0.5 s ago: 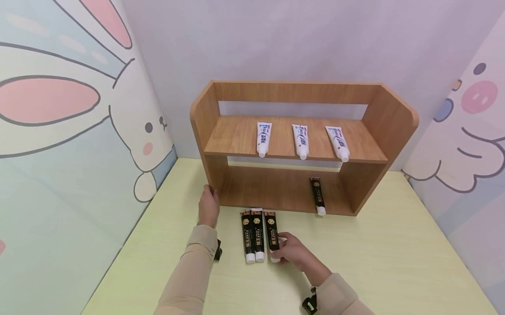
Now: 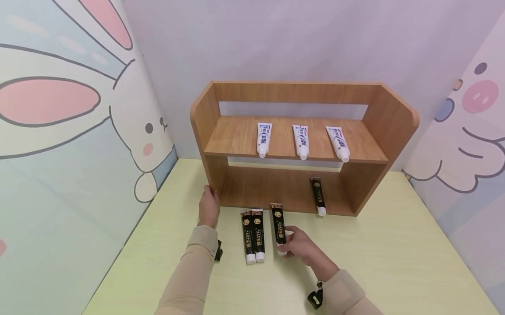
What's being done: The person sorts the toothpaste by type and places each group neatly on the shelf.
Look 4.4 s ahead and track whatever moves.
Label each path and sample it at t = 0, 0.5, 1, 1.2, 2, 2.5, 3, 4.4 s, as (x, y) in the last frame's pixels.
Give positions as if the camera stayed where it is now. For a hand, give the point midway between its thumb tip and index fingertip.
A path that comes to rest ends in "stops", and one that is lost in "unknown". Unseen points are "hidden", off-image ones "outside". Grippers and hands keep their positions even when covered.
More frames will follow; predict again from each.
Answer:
black toothpaste tube with white cap: (279, 228) (286, 218) (289, 212) (290, 208) (295, 195) stops
right hand: (282, 242) (289, 231) (292, 224) (293, 220) (297, 207) (297, 205) (296, 203) (288, 205)

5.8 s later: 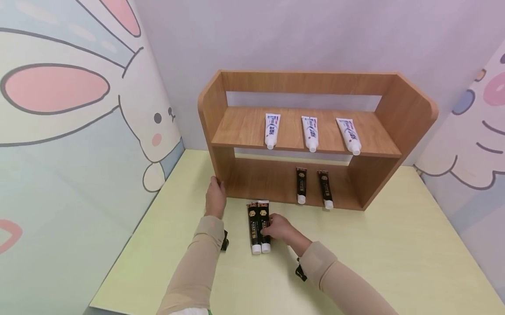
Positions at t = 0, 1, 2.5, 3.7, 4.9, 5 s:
black toothpaste tube with white cap: (264, 226) (264, 226) (266, 224) (268, 222) (273, 201) (273, 198)
right hand: (265, 228) (265, 231) (267, 228) (270, 225) (275, 204) (275, 202)

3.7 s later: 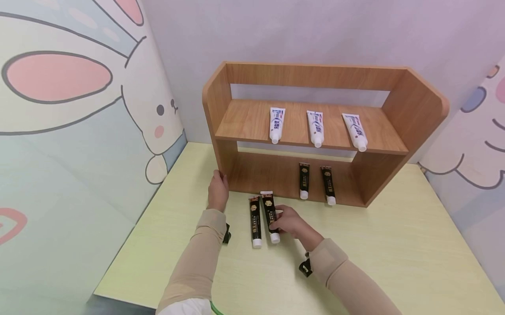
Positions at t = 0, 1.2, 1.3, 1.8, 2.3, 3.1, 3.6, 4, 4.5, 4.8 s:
black toothpaste tube with white cap: (271, 217) (276, 196) (276, 194) (277, 187) (279, 184) stops
right hand: (273, 221) (277, 200) (278, 198) (280, 191) (281, 188) (283, 184) (282, 183) (282, 181) (281, 180) (276, 182)

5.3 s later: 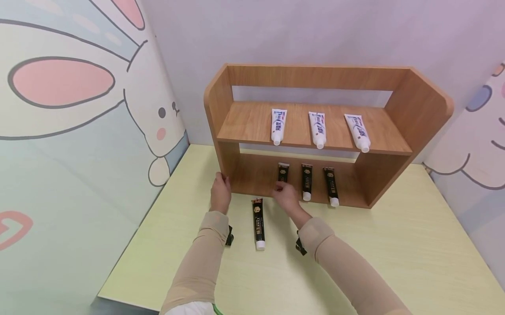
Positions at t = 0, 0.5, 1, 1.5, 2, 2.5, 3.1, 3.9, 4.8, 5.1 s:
black toothpaste tube with white cap: (259, 223) (259, 223) (259, 223) (259, 223) (259, 223) (259, 224) (259, 224) (260, 225) (259, 211) (259, 205)
right hand: (274, 188) (270, 196) (265, 205) (261, 213) (260, 221) (259, 226) (259, 227) (261, 228) (261, 215) (260, 208)

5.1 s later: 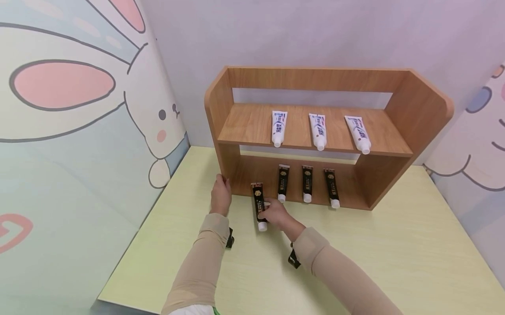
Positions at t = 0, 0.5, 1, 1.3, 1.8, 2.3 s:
black toothpaste tube with white cap: (260, 207) (260, 199) (260, 191) (260, 189) (260, 185) hidden
right hand: (261, 210) (262, 201) (262, 194) (262, 192) (262, 187) unknown

